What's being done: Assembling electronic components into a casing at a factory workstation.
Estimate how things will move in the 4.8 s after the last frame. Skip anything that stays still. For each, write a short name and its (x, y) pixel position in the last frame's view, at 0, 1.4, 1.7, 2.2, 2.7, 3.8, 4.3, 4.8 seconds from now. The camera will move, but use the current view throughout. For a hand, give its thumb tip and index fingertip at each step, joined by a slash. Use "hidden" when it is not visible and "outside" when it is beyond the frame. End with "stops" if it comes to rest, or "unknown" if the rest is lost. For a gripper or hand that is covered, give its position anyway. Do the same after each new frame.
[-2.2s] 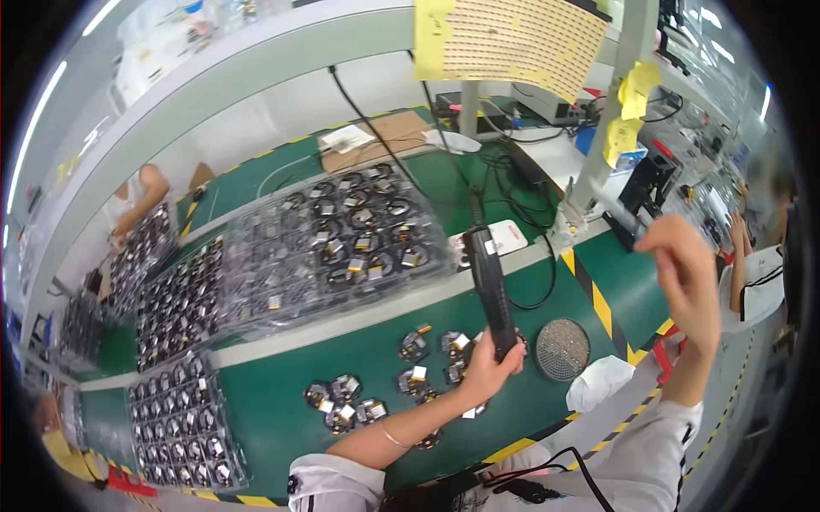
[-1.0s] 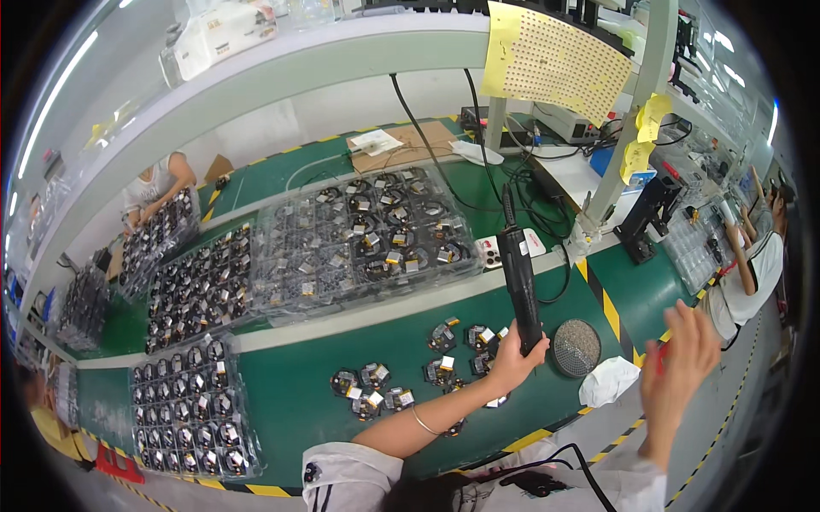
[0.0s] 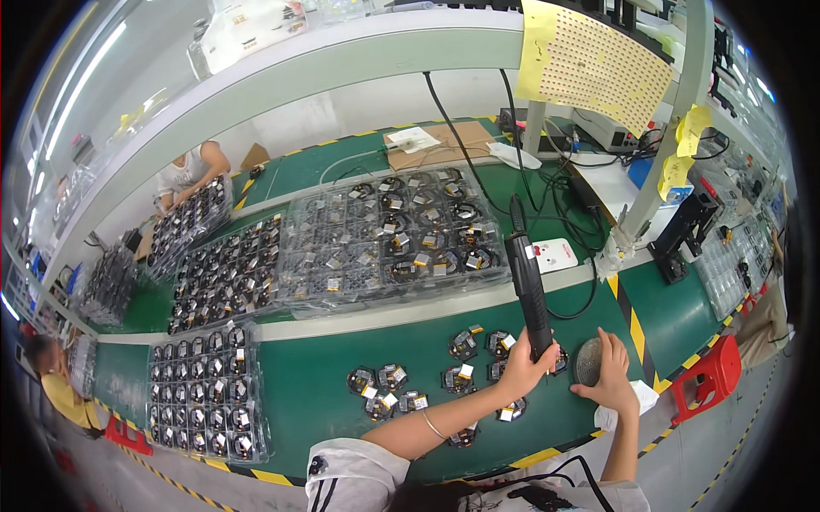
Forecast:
black electric screwdriver: (529, 293) (519, 292) (520, 294) (549, 301) (643, 313) (620, 350) stops
round black casing with electronics: (559, 360) (559, 360) (559, 360) (559, 360) (551, 360) (556, 381) stops
left hand: (554, 348)/(550, 331) (544, 341)/(543, 328) (545, 343)/(543, 331) (561, 368)/(556, 344) (541, 378)/(562, 368) (542, 395)/(558, 369) stops

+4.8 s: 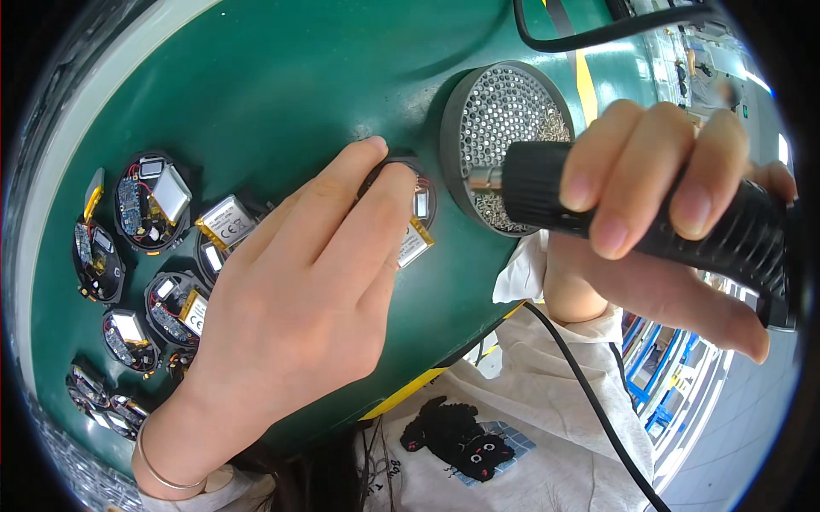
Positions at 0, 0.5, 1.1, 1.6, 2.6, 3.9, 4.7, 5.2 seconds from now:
black electric screwdriver: (634, 205) (644, 185) (642, 198) (666, 216) (605, 250) (638, 253) (668, 226) (665, 180)
round black casing with electronics: (396, 202) (390, 196) (401, 199) (404, 200) (384, 207) (406, 199) (427, 201) (415, 215)
left hand: (363, 271)/(387, 189) (354, 259)/(384, 188) (360, 257)/(394, 192) (366, 267)/(394, 192) (357, 275)/(373, 195) (377, 274)/(398, 189) (396, 263)/(431, 199) (404, 269)/(408, 230)

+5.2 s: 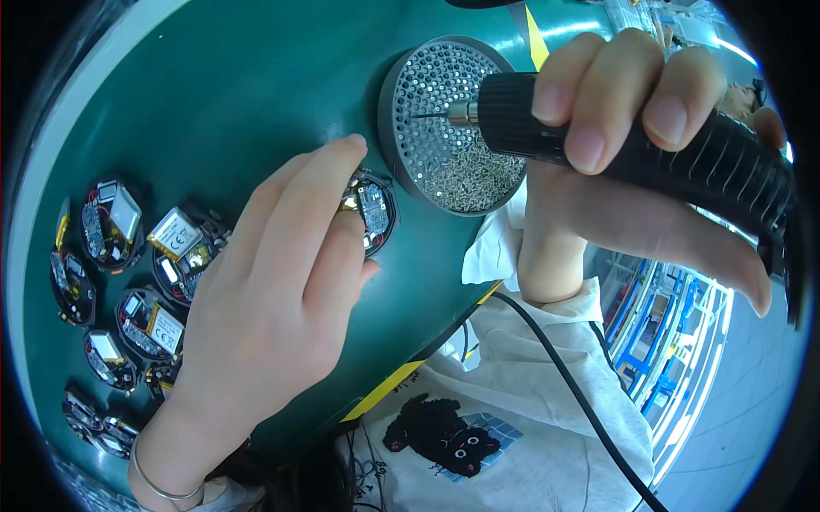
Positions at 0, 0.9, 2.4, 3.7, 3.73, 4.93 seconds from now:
black electric screwdriver: (628, 138) (584, 234) (637, 143) hidden hidden (620, 150)
round black casing with electronics: (355, 212) (358, 213) (344, 207) (376, 200) (375, 198) (249, 52)
round black casing with electronics: (188, 253) (188, 253) (188, 253) (188, 253) (188, 253) (319, 206)
left hand: (354, 270)/(347, 229) (344, 274)/(345, 224) (344, 261)/(347, 202) (349, 267)/(349, 208) (348, 266)/(346, 207) (286, 275)/(269, 205)
right hand: (741, 321)/(748, 163) (678, 438)/(743, 306) unknown

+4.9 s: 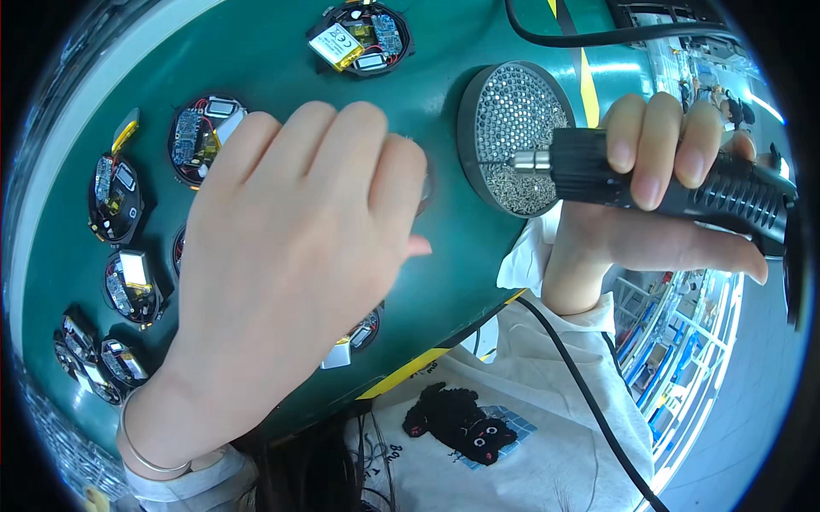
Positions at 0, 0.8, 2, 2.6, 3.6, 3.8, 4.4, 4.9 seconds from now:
black electric screwdriver: (660, 179) (638, 217) (658, 166) (650, 179) (639, 215) (635, 199) (663, 149) (663, 161)
round black casing with electronics: (400, 183) (401, 197) (415, 181) (417, 185) (421, 175) (412, 173) (406, 187) (407, 182)
left hand: (359, 238)/(366, 165) (362, 267)/(401, 182) (390, 245)/(428, 168) (382, 255)/(423, 182) (389, 249)/(415, 180) (383, 244)/(414, 180) (394, 229)/(432, 176) (391, 229)/(425, 161)
right hand: (749, 315)/(759, 183) (711, 381)/(773, 198) (729, 347)/(767, 162) (714, 371)/(772, 200) (694, 412)/(766, 220) (705, 379)/(751, 191) (739, 315)/(756, 135) (731, 345)/(772, 153)

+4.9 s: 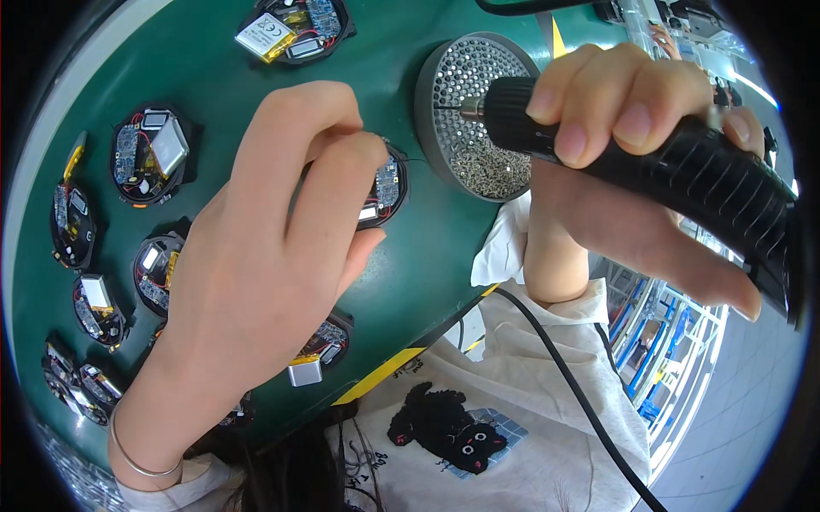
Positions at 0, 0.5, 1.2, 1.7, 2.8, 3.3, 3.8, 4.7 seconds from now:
black electric screwdriver: (641, 147) (636, 137) (643, 222) (647, 242) hidden hidden (637, 170) (597, 229)
round black casing with electronics: (365, 183) (367, 176) (377, 175) hidden (357, 190) (359, 187) (367, 189) (382, 187)
left hand: (350, 234)/(374, 164) (345, 241)/(353, 177) (346, 236)/(365, 166) unknown

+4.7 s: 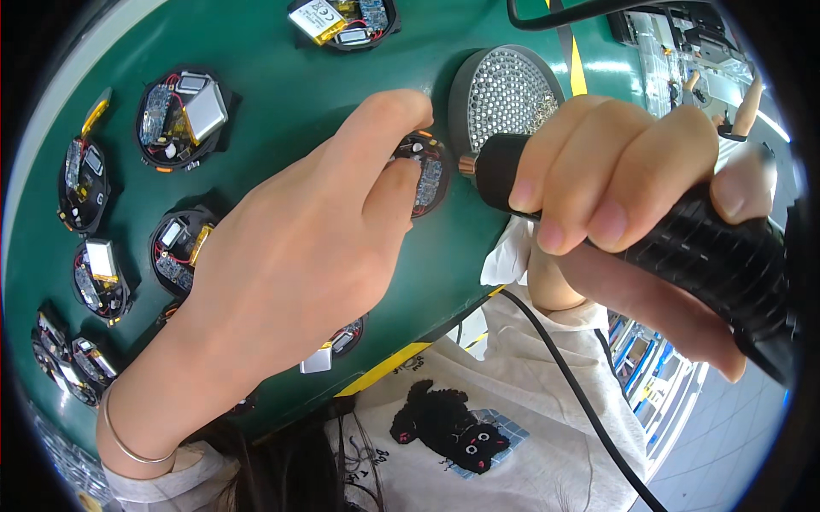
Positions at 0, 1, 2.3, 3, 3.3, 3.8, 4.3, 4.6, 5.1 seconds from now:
black electric screwdriver: (634, 215) (685, 136) (681, 170) (649, 238) (639, 253) (641, 235) (642, 219) (645, 208) (652, 223)
round black casing with electronics: (410, 174) (388, 76) stops
round black casing with electronics: (186, 251) (186, 251) (391, 195) (390, 200) (396, 199) stops
left hand: (376, 231)/(399, 174) (471, 17)/outside (368, 255)/(405, 189) (369, 268)/(399, 194) (366, 269)/(390, 198) (370, 271)/(395, 196) (370, 266)/(392, 199) (395, 258)/(407, 195) (393, 253)/(405, 194)

